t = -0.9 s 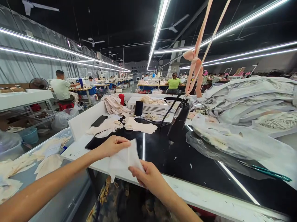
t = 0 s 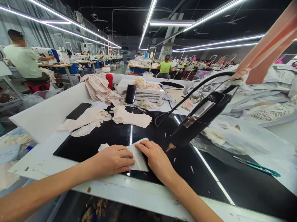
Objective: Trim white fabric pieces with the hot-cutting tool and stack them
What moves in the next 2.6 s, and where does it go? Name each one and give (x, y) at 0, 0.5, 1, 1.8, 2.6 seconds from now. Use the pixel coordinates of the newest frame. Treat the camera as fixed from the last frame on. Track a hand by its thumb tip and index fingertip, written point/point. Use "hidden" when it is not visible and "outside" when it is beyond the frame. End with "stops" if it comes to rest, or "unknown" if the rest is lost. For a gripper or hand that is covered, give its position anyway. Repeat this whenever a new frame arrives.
white fabric piece: (135, 155) (128, 157) (127, 152) (127, 149) (127, 149)
black hot-cutting tool: (200, 120) (200, 120) (193, 126) (175, 143) (185, 140)
left hand: (133, 168)/(134, 164) (115, 149)/(109, 152) (134, 178)/(132, 178) (142, 178)/(138, 174) (142, 169)/(139, 173)
right hand: (148, 150)/(134, 147) (154, 155)/(139, 150) unknown

